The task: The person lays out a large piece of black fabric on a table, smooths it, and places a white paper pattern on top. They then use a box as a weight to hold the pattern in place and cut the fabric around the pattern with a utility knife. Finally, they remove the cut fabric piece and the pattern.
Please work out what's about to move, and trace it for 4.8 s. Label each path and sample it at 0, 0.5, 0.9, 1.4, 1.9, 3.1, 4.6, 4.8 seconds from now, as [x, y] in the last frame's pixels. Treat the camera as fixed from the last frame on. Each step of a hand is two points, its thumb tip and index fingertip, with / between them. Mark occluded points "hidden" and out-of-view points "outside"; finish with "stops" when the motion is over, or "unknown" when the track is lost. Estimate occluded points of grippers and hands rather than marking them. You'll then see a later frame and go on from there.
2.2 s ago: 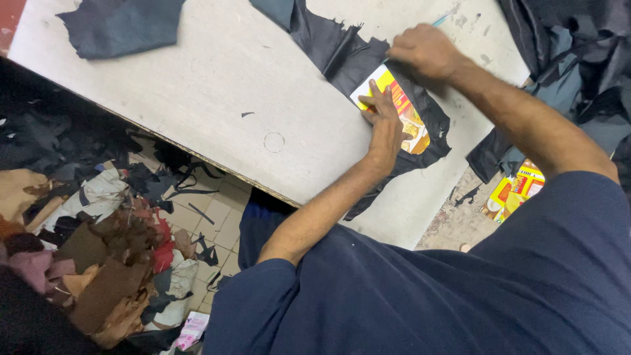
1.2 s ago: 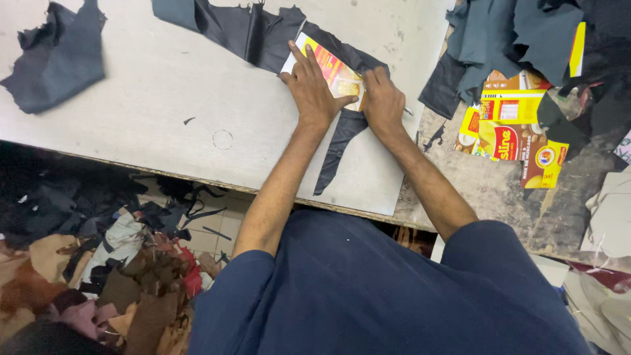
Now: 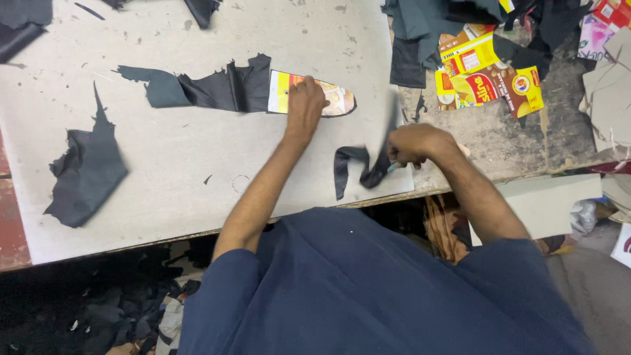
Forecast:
yellow and red cardboard pattern: [310, 96] [307, 100] [416, 73] [423, 77] stops
teal utility knife: [394, 167] [427, 143] [446, 146] stops
long ragged black leather strip: [205, 89] [209, 89] [212, 41] [223, 20] hidden hidden hidden hidden
curved black leather offcut: [370, 168] [377, 185] [377, 185] [377, 185] [377, 185] hidden hidden hidden
rounded black leather cutout: hidden [350, 104] [448, 51] [425, 56] stops
black leather scrap with pointed tail: [87, 173] [87, 173] [87, 173] [87, 173] [87, 173] [95, 160] [235, 167] [238, 164]
left hand: [325, 101]/[311, 90] [308, 111]/[310, 81] [419, 77]/[408, 54] [347, 89]/[350, 74] unknown
right hand: [401, 155]/[393, 154] [428, 148]/[424, 136] [427, 145]/[424, 132] [395, 144]/[394, 131] [288, 105]/[269, 92] [343, 14]/outside [279, 177]/[276, 178] [273, 173]/[268, 165]

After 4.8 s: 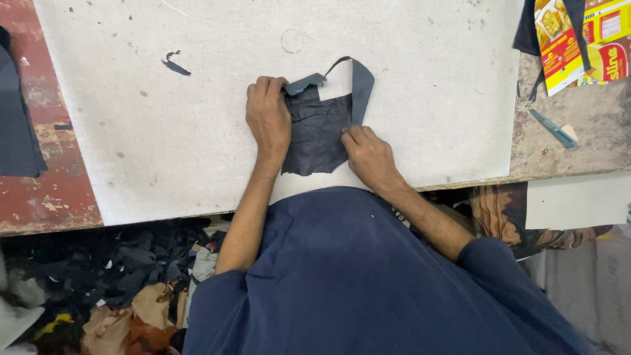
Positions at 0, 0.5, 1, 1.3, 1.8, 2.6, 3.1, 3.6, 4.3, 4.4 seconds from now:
yellow and red cardboard pattern: [558, 47] [558, 47] [558, 47] [558, 47] [542, 29] [338, 109] [333, 108] [338, 110] [346, 109] [342, 107]
rounded black leather cutout: [577, 28] [577, 28] [577, 28] [577, 28] outside [580, 45] stops
black leather scrap with pointed tail: [319, 128] [326, 120] [317, 91] [322, 91] [322, 95] [314, 62] stops
left hand: [277, 92]/[282, 84] [299, 65]/[304, 56] [338, 117]/[333, 99] [354, 126]/[303, 90] [375, 125]/[334, 96] [337, 169]/[328, 150] [313, 142]/[312, 122] [308, 139]/[308, 110] [313, 139]/[315, 112] [318, 131]/[321, 107]
right hand: [350, 140]/[345, 131] [378, 115]/[392, 92] [396, 91]/[407, 85] [446, 93]/[451, 87] [518, 48]/outside [364, 108]/[372, 78] [357, 108]/[371, 83] [381, 127]/[377, 110] [391, 127]/[385, 108] [391, 126]/[385, 106]

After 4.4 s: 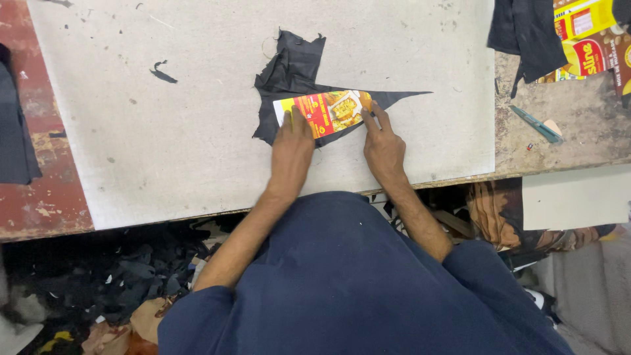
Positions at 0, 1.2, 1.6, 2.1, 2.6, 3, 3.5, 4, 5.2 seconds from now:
yellow and red cardboard pattern: [322, 112] [326, 113] [325, 118] [332, 113] [337, 118] [332, 122] [332, 117] [315, 114] [324, 111]
teal utility knife: [535, 124] [525, 119] [526, 118] [491, 111] [454, 104] [424, 99] [371, 197] hidden [431, 108]
left hand: [303, 137]/[305, 113] [317, 105]/[355, 97] [319, 105]/[351, 100] [309, 110]/[354, 101] [351, 114]/[358, 107] [337, 112]/[364, 106] [346, 108]/[357, 102] [323, 130]/[321, 113] [300, 129]/[357, 101]
right hand: [373, 130]/[366, 111] [527, 123]/[527, 105] [529, 113]/[530, 105] [317, 148]/[305, 139] [313, 149]/[303, 141] [389, 115]/[380, 115] [339, 180]/[330, 167] [310, 98]/[303, 93] [396, 104]/[384, 94]

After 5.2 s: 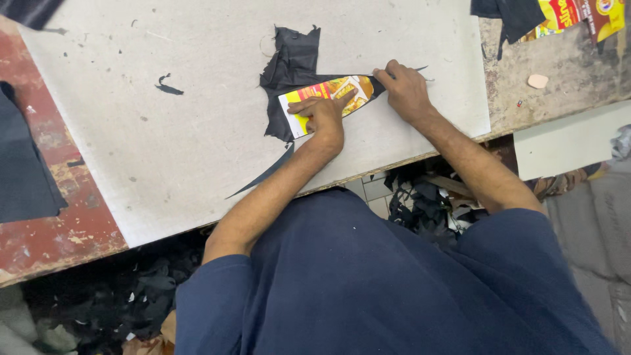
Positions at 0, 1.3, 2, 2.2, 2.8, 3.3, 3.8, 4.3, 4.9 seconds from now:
yellow and red cardboard pattern: [323, 99] [333, 108] [338, 104] [339, 103] [330, 103] [319, 108] [374, 38] outside [507, 11]
teal utility knife: [426, 80] [402, 83] [379, 91] [373, 93] [356, 99] [341, 78] [396, 45] [519, 9] [489, 39]
black leather scrap with pointed tail: [291, 64] [291, 64] [291, 64] [291, 64] [296, 42] [250, 48] [231, 57] [240, 56] [209, 252]
rounded black leather cutout: hidden hidden hidden hidden hidden [311, 89] [353, 16] outside outside
left hand: [301, 119]/[351, 84] [321, 97]/[346, 92] [335, 95]/[336, 88] [338, 94]/[335, 86] [318, 89]/[327, 77] [232, 68]/[229, 66] [214, 74]/[210, 71] [230, 79]/[226, 77] [217, 271]/[210, 268]
right hand: [390, 81]/[377, 73] [395, 97]/[402, 84] [299, 120]/[302, 108] [297, 116]/[297, 101] [349, 120]/[352, 96] [334, 109]/[337, 71] [390, 60]/[395, 49] [493, 28]/[526, 1] [362, 82]/[370, 31]

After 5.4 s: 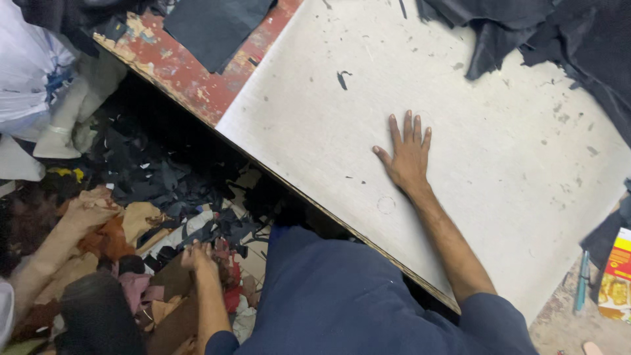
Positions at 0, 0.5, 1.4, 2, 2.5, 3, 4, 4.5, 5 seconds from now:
rectangular dark gray leather panels: [217, 28] [217, 28] [217, 28] [217, 28] [217, 28] [272, 14] outside [482, 352] [508, 310]
left hand: [194, 230]/[188, 235] [148, 116]/[108, 110] [257, 156]/[244, 140] [248, 112]/[236, 95] [227, 104]/[217, 92] [247, 163]/[242, 156] [457, 344]/[464, 346] outside [547, 297]/[552, 289]
right hand: [373, 149]/[392, 116] [349, 108]/[369, 83] [360, 114]/[373, 91] unknown

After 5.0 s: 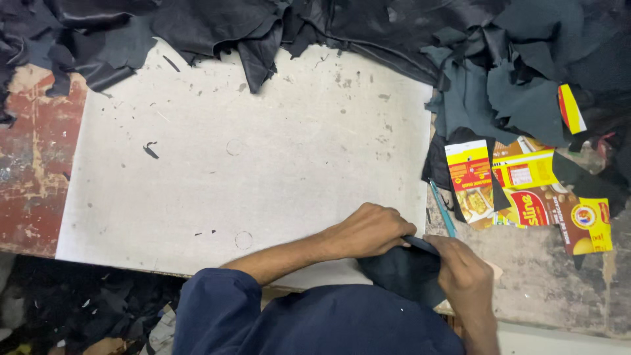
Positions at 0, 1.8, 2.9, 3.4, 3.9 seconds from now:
rectangular dark gray leather panels: [406, 268] outside hidden hidden hidden
large black leather piece: hidden [107, 220] [258, 284] [316, 313] [322, 183]
left hand: [404, 246]/[406, 235] [30, 250]/[26, 249] [305, 348]/[318, 345] [223, 260]/[231, 252] unknown
right hand: [446, 249]/[432, 233] [239, 31]/outside [316, 331]/[331, 303] [394, 350]/[416, 350] [348, 219]/[348, 205]

